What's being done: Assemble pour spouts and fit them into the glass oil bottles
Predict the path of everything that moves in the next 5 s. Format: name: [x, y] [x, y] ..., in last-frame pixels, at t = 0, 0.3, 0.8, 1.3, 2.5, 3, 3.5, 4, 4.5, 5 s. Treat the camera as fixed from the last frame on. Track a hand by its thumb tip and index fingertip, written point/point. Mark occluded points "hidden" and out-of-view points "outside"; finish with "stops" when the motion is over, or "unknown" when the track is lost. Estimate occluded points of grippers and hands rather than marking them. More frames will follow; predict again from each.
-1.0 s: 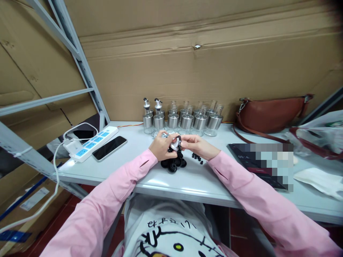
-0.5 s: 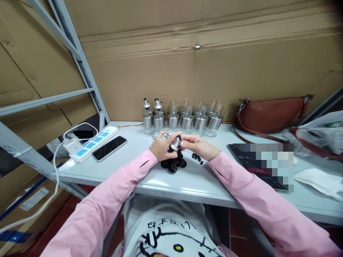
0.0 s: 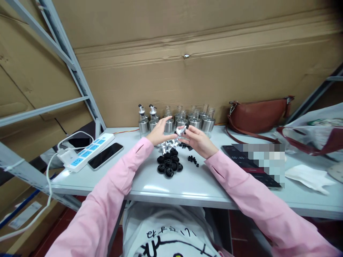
silver pour spout with black lever and stopper: [181, 130] [187, 126] [193, 122] [196, 124] [189, 128] [189, 129] [188, 129] [188, 131] [184, 117] [167, 97]
glass oil bottle with steel sleeve: [169, 126] [169, 123] [170, 124] [185, 153] [186, 162] [186, 162] [186, 162] [186, 163] [187, 153] [168, 122]
left hand: [176, 137]/[170, 118] [173, 129]/[173, 118] [172, 124]/[175, 112] [186, 143]/[184, 128] [195, 162]/[194, 146] [194, 162]/[192, 148] [194, 162]/[191, 148] [194, 162]/[191, 148] [198, 151]/[190, 136] [176, 117]/[175, 109]
right hand: [184, 131]/[181, 129] [190, 125]/[188, 125] [197, 121]/[195, 120] [201, 120]/[197, 121] [195, 122]/[190, 119] [194, 123]/[189, 121] [193, 124]/[188, 120] [192, 126]/[186, 122] [199, 120]/[189, 116] [199, 120]/[193, 118]

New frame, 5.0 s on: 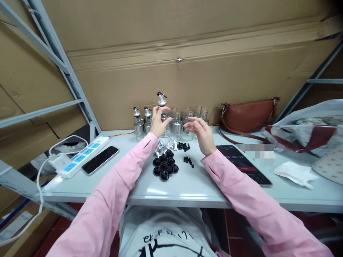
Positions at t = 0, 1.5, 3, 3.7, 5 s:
silver pour spout with black lever and stopper: [161, 100] [162, 112] stops
left hand: [171, 119]/[170, 111] [154, 148]/[160, 138] [162, 145]/[164, 143] [168, 145]/[169, 146] [177, 157]/[169, 151]
right hand: [193, 121]/[188, 120] [178, 145]/[177, 147] [177, 142]/[174, 142] [175, 140]/[174, 140] [169, 153]/[182, 149]

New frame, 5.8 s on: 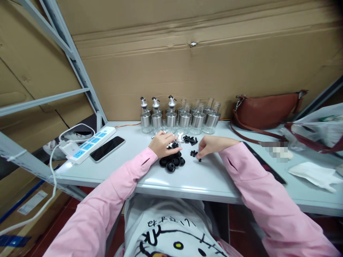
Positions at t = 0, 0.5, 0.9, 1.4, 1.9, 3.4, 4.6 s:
tiny black spout cap: [199, 158] [199, 146] [189, 135] [186, 133] [185, 135] [187, 133] [185, 131]
left hand: [182, 149]/[176, 142] [182, 149]/[176, 142] [182, 149]/[176, 143] [182, 150]/[178, 142] [182, 150]/[177, 143] [183, 151]/[179, 141] [182, 148]/[180, 136]
right hand: [196, 158]/[201, 156] [199, 147]/[201, 148] [187, 132]/[188, 134] [185, 132]/[187, 133] [184, 136]/[187, 132] [186, 133]/[182, 134] [186, 132]/[180, 132]

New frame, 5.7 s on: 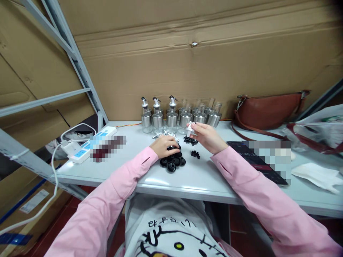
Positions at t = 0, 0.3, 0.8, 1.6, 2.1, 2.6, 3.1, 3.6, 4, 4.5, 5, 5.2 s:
silver pour spout body: [190, 128] [189, 129] [189, 133] [188, 132] [188, 129] [187, 129] [182, 131] [177, 130] stops
round black spout stopper: [177, 147] [178, 147] [178, 141] [180, 134] [181, 136] [181, 137] [179, 135] stops
left hand: [179, 151]/[178, 149] [180, 151]/[180, 151] [174, 138]/[174, 140] [175, 138]/[177, 136] [177, 140]/[177, 138] [177, 141]/[178, 139] [175, 141]/[176, 132] [174, 141]/[177, 130] [176, 143]/[178, 133] [177, 142]/[179, 134] stops
right hand: [190, 125]/[186, 127] [189, 125]/[186, 128] [188, 126]/[186, 129] [189, 125]/[185, 129] [188, 125]/[186, 126] [188, 126]/[185, 126] [183, 131]/[185, 129] [179, 141]/[179, 132] [180, 142]/[179, 134] [182, 143]/[181, 136] stops

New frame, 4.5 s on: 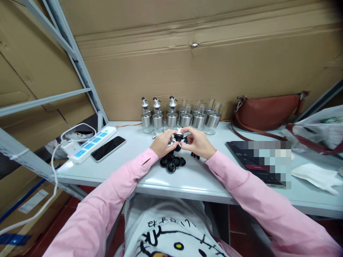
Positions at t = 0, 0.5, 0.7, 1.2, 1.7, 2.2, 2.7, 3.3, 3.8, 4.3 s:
silver pour spout body: [178, 132] [179, 133] [178, 133] hidden hidden hidden hidden [179, 152] [179, 150] [179, 133]
round black spout stopper: [178, 137] [178, 138] [178, 138] [178, 137] [178, 141] [178, 142] [178, 144] [177, 145] [177, 144] [178, 138]
left hand: [177, 142]/[179, 134] [177, 141]/[178, 136] [177, 142]/[178, 136] [178, 142]/[179, 131] [177, 144]/[175, 143] [177, 146]/[175, 145] [175, 148]/[172, 147] [175, 150]/[170, 149] [175, 148]/[172, 148] [177, 142]/[178, 134]
right hand: [181, 143]/[181, 136] [181, 143]/[181, 138] [181, 143]/[181, 138] [180, 141]/[180, 135] [180, 145]/[178, 137] [180, 147]/[180, 140] [180, 149]/[178, 141] [181, 150]/[179, 143] [180, 149]/[181, 143] [179, 141]/[183, 137]

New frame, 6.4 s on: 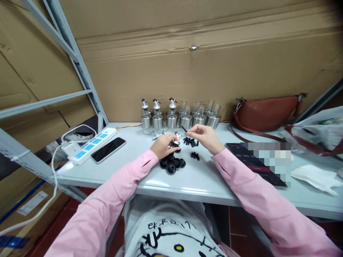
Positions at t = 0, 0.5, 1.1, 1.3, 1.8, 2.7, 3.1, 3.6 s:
small black spout lever: [184, 129] [180, 133] [179, 133] [179, 133] [179, 133] [179, 136] stops
left hand: [180, 149]/[177, 143] [180, 148]/[177, 142] [179, 147]/[176, 128] [179, 147]/[179, 128] [176, 146]/[178, 130] [175, 150]/[177, 134] stops
right hand: [186, 133]/[189, 134] [183, 136]/[186, 138] [182, 138]/[184, 139] [183, 138]/[184, 139] [182, 138]/[184, 140] [182, 140]/[177, 141] stops

